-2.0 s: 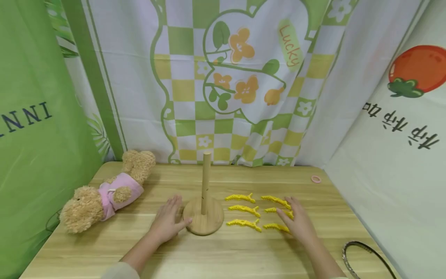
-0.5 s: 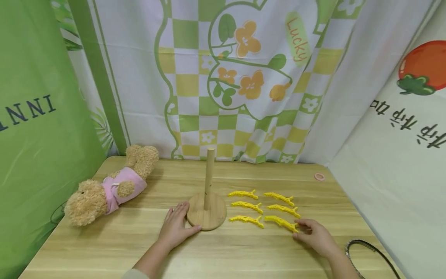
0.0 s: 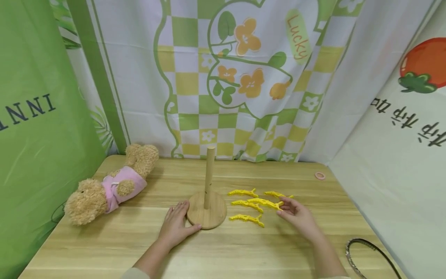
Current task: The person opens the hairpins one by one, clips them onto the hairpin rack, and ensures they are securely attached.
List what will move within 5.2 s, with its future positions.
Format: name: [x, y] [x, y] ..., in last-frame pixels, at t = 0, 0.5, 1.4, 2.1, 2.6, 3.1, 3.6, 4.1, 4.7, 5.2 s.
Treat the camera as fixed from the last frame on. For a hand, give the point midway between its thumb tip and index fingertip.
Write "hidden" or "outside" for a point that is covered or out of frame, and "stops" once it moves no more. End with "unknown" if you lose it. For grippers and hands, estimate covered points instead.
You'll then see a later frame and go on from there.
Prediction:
yellow hair clip: [266, 202] [235, 195] [212, 200] stops
yellow hair clip: [283, 207] [283, 207] [283, 207] [283, 207] [283, 207] [283, 207] [283, 207] [282, 207] [269, 199] [241, 189]
right hand: [280, 204] [248, 198] [225, 196] [224, 196] [247, 195] [287, 200] [295, 207] [295, 211] [284, 200] [258, 191]

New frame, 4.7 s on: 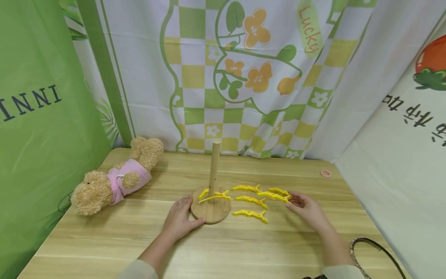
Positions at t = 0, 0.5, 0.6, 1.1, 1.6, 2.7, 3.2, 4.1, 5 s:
yellow hair clip: [274, 196] [246, 185] [241, 185] [219, 187] [215, 190] stops
yellow hair clip: [282, 191] [282, 191] [282, 191] [282, 191] [282, 191] [282, 191] [282, 191] [281, 192] [242, 181]
right hand: [289, 197] [263, 187] [257, 187] [236, 186] [229, 187] [263, 186] [295, 191] [292, 197] [257, 187]

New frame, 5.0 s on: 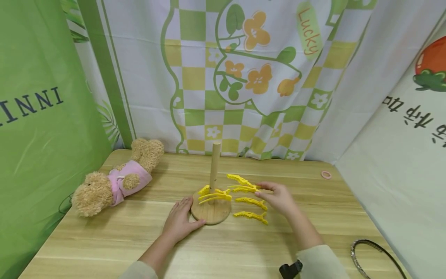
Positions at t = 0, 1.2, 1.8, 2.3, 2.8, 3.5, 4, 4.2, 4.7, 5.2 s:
yellow hair clip: [242, 182] [215, 190] stops
yellow hair clip: [251, 215] [251, 215] [251, 215] [251, 215] [250, 214] [250, 215] [253, 202] [253, 191] [236, 178] [223, 181]
right hand: [258, 188] [229, 187] [239, 184] [262, 200] [264, 212] [263, 217] [267, 205] [267, 194] [252, 182] [239, 180]

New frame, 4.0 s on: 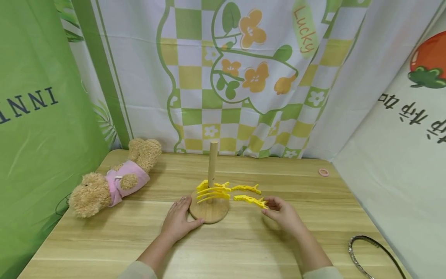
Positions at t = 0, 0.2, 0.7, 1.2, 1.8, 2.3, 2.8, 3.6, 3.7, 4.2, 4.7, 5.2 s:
yellow hair clip: [251, 200] [251, 189] [234, 177] [221, 180] [214, 182] stops
yellow hair clip: [248, 198] [248, 198] [248, 198] [248, 198] [248, 198] [248, 198] [248, 198] [249, 199] [249, 198] [249, 197] [248, 177] [235, 173]
right hand: [265, 203] [265, 192] [250, 180] [237, 179] [229, 180] [229, 180] [249, 182] [263, 198] [263, 199] [262, 199] [264, 181] [251, 177]

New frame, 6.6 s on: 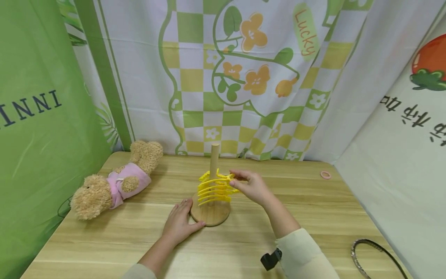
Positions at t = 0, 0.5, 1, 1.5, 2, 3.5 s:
yellow hair clip: [236, 190] [236, 190] [236, 190] [247, 189] [248, 188] [219, 173]
right hand: [232, 176] [249, 171] [260, 184] [259, 189] [260, 190] [238, 171]

